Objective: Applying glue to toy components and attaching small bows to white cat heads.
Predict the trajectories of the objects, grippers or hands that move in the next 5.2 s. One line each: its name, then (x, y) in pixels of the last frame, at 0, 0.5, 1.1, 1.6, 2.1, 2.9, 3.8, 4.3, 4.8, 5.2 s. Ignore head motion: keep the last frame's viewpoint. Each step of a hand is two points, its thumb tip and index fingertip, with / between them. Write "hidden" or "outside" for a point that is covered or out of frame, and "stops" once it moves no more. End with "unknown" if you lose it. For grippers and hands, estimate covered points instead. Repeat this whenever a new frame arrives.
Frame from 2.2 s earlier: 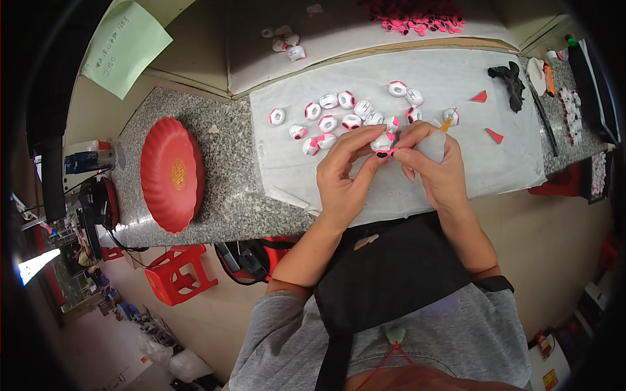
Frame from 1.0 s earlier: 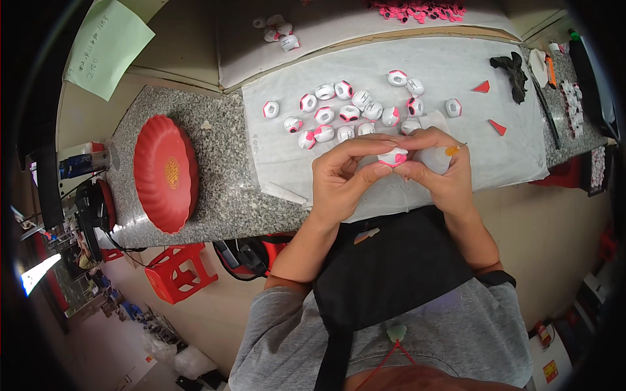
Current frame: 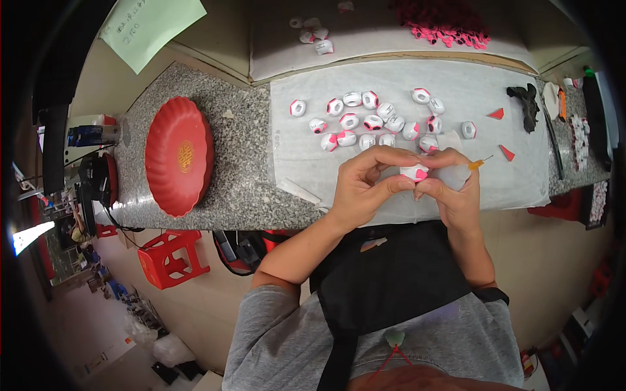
glue bottle with orange nozzle: (454, 175) (469, 158) (488, 175) (442, 197) (495, 179) (482, 163) (464, 202) (463, 205) stops
white toy cat head: (415, 173) (411, 122) (411, 142) (414, 155) (404, 126) (378, 85) stops
white toy cat head: hidden hidden hidden hidden hidden (350, 20) (393, 149) stops
small pink and black bow: (414, 143) (416, 128) (417, 149) (413, 141) (408, 133) (380, 88) stops
folded white tissue: hidden hidden (453, 146) (428, 148) (456, 164) stops
left hand: (409, 184)/(409, 160) (405, 121)/(412, 108) (409, 153)/(406, 128) (416, 165)/(410, 142) (409, 132)/(408, 115) (365, 29)/(361, 17) (394, 165)/(386, 130) (396, 167)/(389, 132) stops
right hand: (418, 183)/(422, 160) (441, 160)/(441, 129) (458, 167)/(462, 157) (439, 168)/(442, 159) (475, 169)/(483, 155) (479, 175)/(483, 153) (435, 221)/(476, 192) (435, 216)/(475, 196) stops

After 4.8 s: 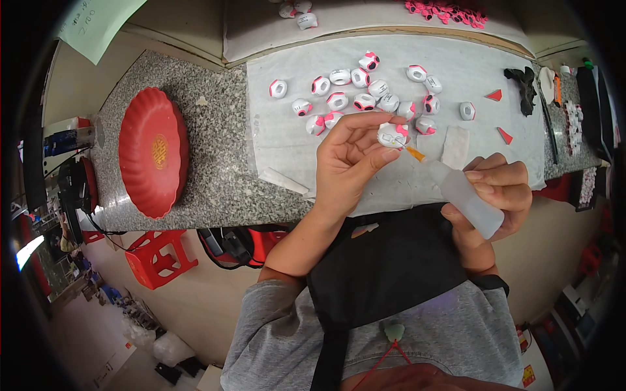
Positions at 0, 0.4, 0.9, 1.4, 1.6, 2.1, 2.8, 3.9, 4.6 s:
glue bottle with orange nozzle: (468, 200) (469, 198) (466, 199) (461, 202) (464, 199) (459, 32) outside (458, 152) (449, 155)
white toy cat head: (393, 135) (391, 135) (394, 136) (391, 136) (393, 136) (377, 126) (381, 127) (395, 130) (401, 138)
left hand: (396, 154)/(386, 116) (394, 154)/(384, 116) (400, 156)/(391, 120) (398, 153)/(391, 120) (398, 153)/(393, 121) (384, 143)/(367, 110) (385, 144)/(371, 111) (392, 145)/(395, 118) (397, 153)/(399, 129)
right hand: (437, 209)/(482, 191) (438, 208)/(484, 189) (432, 209)/(479, 189) (426, 214)/(471, 193) (429, 209)/(475, 187) (448, 39)/(447, 21) outside (421, 152)/(424, 146) (416, 151)/(426, 137)

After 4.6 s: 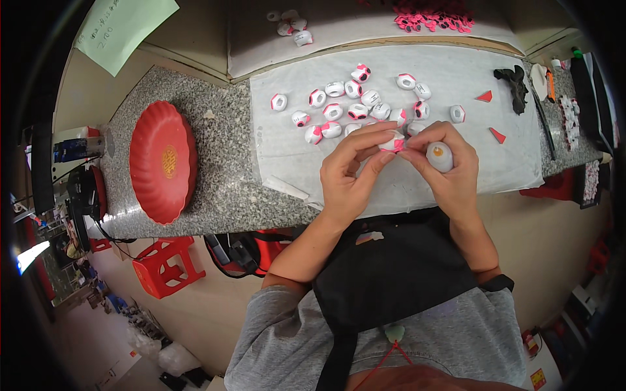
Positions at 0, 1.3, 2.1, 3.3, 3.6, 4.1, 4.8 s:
glue bottle with orange nozzle: (439, 156) (439, 161) (437, 162) (437, 134) (446, 133) (509, 141) (507, 136)
white toy cat head: (392, 143) (402, 158) (401, 166) (409, 122) (416, 114) stops
small pink and black bow: (393, 151) (402, 167) hidden hidden hidden hidden hidden
left hand: (389, 157)/(389, 134) (394, 171)/(396, 147) (397, 182)/(395, 157) (339, 78)/(342, 56) (304, 45)/(310, 31) (469, 63)/(476, 56) (517, 95)/(511, 97)
right hand: (408, 154)/(416, 141) (408, 174)/(404, 145) (408, 181)/(402, 152) (412, 138)/(413, 117) (433, 133)/(442, 102) (513, 132)/(512, 110) (514, 117)/(508, 108)

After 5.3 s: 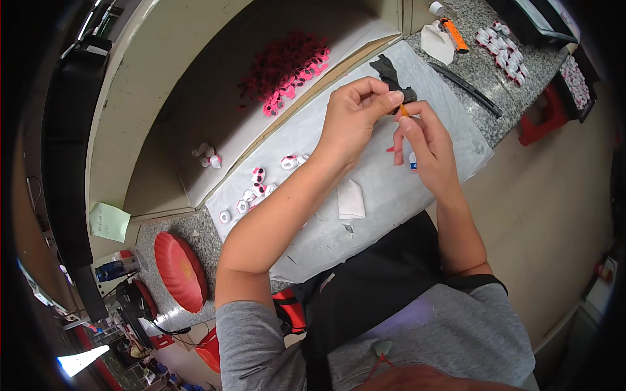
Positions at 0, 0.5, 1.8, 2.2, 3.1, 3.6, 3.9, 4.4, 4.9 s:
glue bottle with orange nozzle: (412, 151) (417, 166) (363, 97) (417, 114) (299, 253) (297, 260) (300, 261) stops
white toy cat head: (215, 161) (215, 161) (226, 194) (260, 221) (267, 226) stops
crumpled black rag: (393, 82) (391, 76) (318, 127) (356, 113) stops
left hand: (401, 96)/(396, 100) (376, 86)/(366, 80) (222, 200)/(223, 185) (257, 230)/(253, 212) (273, 237)/(256, 215) (276, 237)/(259, 215) stops
right hand: (406, 120)/(399, 123) (414, 138)/(407, 139) (356, 111)/(348, 94) (413, 123)/(408, 82) (294, 269)/(304, 236) (292, 273)/(297, 250) stops

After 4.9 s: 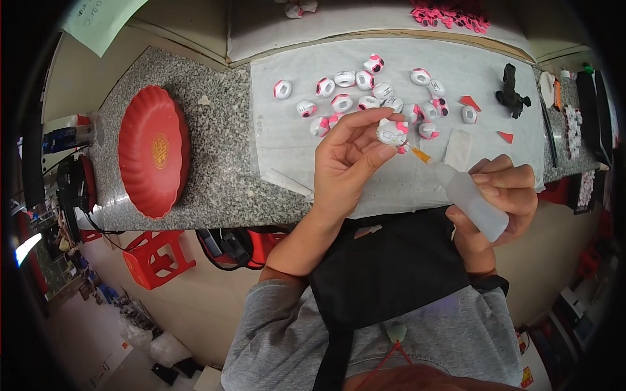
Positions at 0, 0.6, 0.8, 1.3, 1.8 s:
glue bottle with orange nozzle: (473, 202) (465, 205) (466, 204) (480, 85) outside
white toy cat head: (392, 132) (395, 139) (393, 136) (374, 129) (380, 127)
left hand: (392, 151)/(386, 111) (399, 157)/(396, 122) (396, 152)/(394, 119) (379, 148)/(366, 109) (384, 145)/(373, 108)
right hand: (438, 212)/(485, 191) (428, 215)/(477, 193) (432, 212)/(477, 191) (471, 92)/(482, 77) outside

